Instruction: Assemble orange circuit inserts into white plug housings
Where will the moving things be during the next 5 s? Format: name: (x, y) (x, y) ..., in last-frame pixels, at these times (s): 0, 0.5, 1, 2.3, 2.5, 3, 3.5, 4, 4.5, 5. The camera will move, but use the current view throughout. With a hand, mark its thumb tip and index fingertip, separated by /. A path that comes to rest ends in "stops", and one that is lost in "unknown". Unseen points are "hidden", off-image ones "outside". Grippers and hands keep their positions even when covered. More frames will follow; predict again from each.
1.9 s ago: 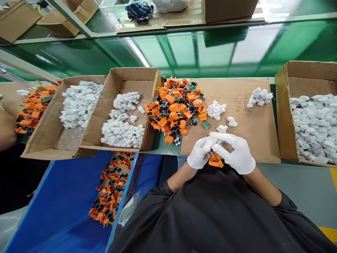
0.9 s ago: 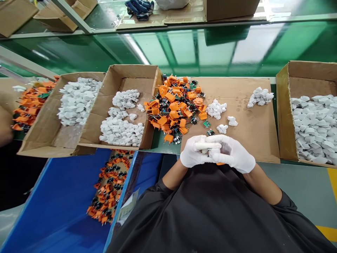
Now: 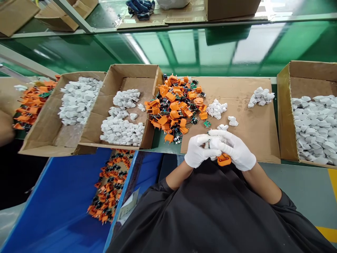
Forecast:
orange plug insert with circuit board: (224, 160) (220, 156) (223, 153) (224, 158) (223, 159) (223, 156) (224, 154) (223, 148) (223, 158) (223, 156)
left hand: (221, 156)/(218, 144) (216, 147)/(217, 146) (222, 154)/(221, 139) (218, 157)/(219, 143) (220, 163)/(220, 141) (221, 160)/(222, 142) (222, 152)/(220, 144) (218, 147)/(220, 145) (221, 152)/(223, 144) (220, 154)/(218, 141)
right hand: (217, 143)/(208, 134) (215, 147)/(208, 133) (215, 153)/(210, 130) (216, 150)/(210, 136) (216, 149)/(210, 134) (219, 141)/(210, 134) (220, 144)/(209, 133) (213, 151)/(208, 137) (216, 148)/(211, 142) (221, 147)/(210, 136)

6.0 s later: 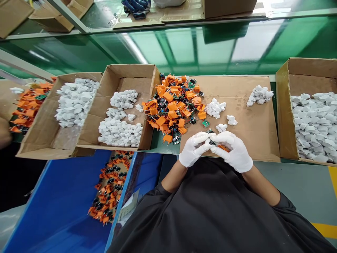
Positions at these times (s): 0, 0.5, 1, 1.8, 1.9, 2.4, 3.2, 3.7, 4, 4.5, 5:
orange plug insert with circuit board: (221, 147) (212, 146) (216, 150) (209, 156) (208, 157) (214, 157) (215, 154) (216, 152) (215, 153) (218, 150) (221, 147)
left hand: (210, 147)/(215, 138) (208, 134)/(210, 130) (214, 141)/(213, 131) (211, 143)/(212, 146) (214, 146)/(213, 145) (217, 152)/(216, 150) (216, 150)/(217, 143) (216, 151)/(218, 140) (216, 150)/(220, 138) (214, 143)/(218, 137) (214, 141)/(215, 145)
right hand: (212, 149)/(211, 141) (212, 149)/(210, 132) (216, 138)/(210, 135) (213, 142)/(211, 135) (213, 144)/(210, 137) (216, 146)/(212, 139) (215, 146)/(215, 143) (217, 145)/(216, 143) (217, 143)/(216, 142) (214, 144)/(211, 136) (212, 145)/(207, 137)

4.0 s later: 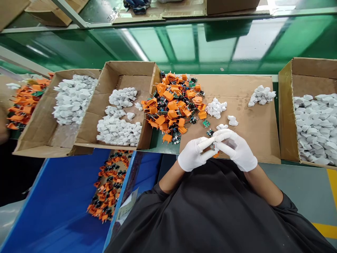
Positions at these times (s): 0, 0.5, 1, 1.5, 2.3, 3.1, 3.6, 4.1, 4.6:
orange plug insert with circuit board: (216, 155) (219, 152) (222, 149) (224, 150) (221, 150) (216, 143) (234, 46) (222, 46) (211, 45)
white plastic plug housing: (215, 145) (215, 142) (214, 142) (213, 143) (210, 144) (211, 135) (221, 42) (209, 42) (198, 41)
left hand: (216, 151)/(221, 139) (215, 144)/(218, 138) (214, 142)/(216, 146) (212, 141)/(216, 143) (209, 138)/(208, 147) (212, 136)/(211, 124) (198, 131)/(202, 122) (197, 128)/(202, 119) (200, 129)/(203, 122)
right hand: (218, 144)/(216, 143) (215, 146)/(211, 137) (213, 146)/(207, 138) (211, 147)/(205, 138) (208, 148)/(203, 138) (211, 144)/(208, 128) (230, 69)/(231, 63) (229, 67)/(228, 61) (233, 123)/(233, 122)

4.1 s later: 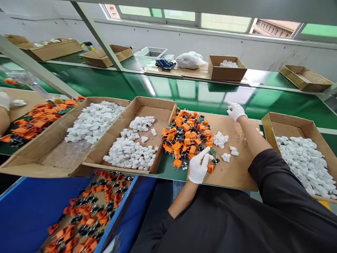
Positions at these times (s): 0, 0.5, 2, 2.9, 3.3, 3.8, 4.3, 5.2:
white plastic plug housing: hidden hidden (225, 140) (227, 141) (226, 152) (219, 156) (220, 158) hidden
left hand: (208, 154)/(210, 148) (209, 156)/(211, 150) (214, 157)/(212, 154) (214, 155)/(213, 154) (218, 154)/(218, 155) (223, 160)/(221, 156) (223, 159)/(219, 150) (219, 166)/(211, 160)
right hand: (228, 112)/(227, 108) (234, 153)/(234, 152) (227, 144)/(225, 140) (228, 147)/(226, 147) (227, 153)/(224, 151) (221, 161)/(216, 152) (229, 149)/(228, 144) (227, 165)/(224, 165)

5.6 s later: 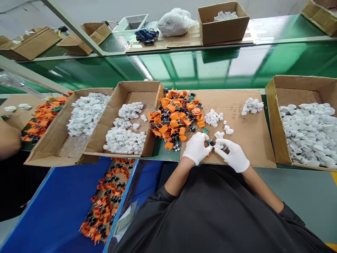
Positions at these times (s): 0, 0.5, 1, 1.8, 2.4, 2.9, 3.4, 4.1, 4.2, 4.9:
orange plug insert with circuit board: (209, 144) (221, 154) (220, 150) (212, 152) (212, 150) (212, 142) (211, 146) (216, 148) (216, 148) (216, 153)
left hand: (210, 146)/(208, 142) (219, 144)/(214, 142) (219, 144)/(217, 137) (212, 145)/(212, 137) (215, 147)/(212, 138) (211, 141)/(214, 132) (209, 141)/(210, 133) (214, 142)/(214, 135) (214, 141)/(215, 134) (217, 147)/(218, 134)
right hand: (216, 148)/(214, 143) (223, 144)/(221, 141) (220, 144)/(218, 142) (215, 146)/(215, 138) (216, 146)/(212, 140) (212, 147)/(215, 137) (212, 147)/(213, 139) (216, 143)/(217, 139) (215, 143)/(218, 139) (216, 142)/(214, 135)

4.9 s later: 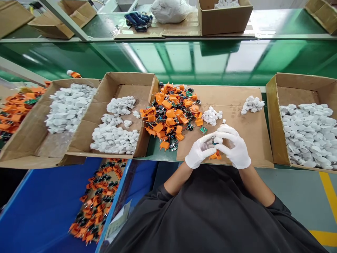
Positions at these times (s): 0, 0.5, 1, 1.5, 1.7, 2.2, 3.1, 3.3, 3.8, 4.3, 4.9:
orange plug insert with circuit board: (215, 155) (214, 163) (214, 164) (212, 160) (211, 160) (214, 162) (215, 163) (214, 163) (213, 159) (213, 160) (209, 165)
white plastic plug housing: (218, 140) (214, 145) (214, 147) (214, 148) (214, 147) (215, 148) (214, 148) (214, 149) (214, 150) (214, 151) (209, 147)
left hand: (217, 148)/(217, 134) (218, 152)/(215, 142) (219, 154)/(216, 142) (217, 152)/(216, 141) (216, 152)/(217, 142) (215, 153)/(217, 142) (218, 157)/(215, 142) (217, 156)/(215, 144) (215, 153)/(216, 143) (216, 154)/(218, 144) (213, 153)/(212, 146)
right hand: (215, 143)/(213, 136) (218, 144)/(215, 141) (218, 149)/(217, 147) (216, 152)/(217, 146) (214, 153)/(219, 146) (213, 151)/(218, 147) (215, 150)/(216, 145) (213, 153)/(215, 147) (214, 153)/(217, 146) (214, 149)/(215, 146) (216, 153)/(213, 139)

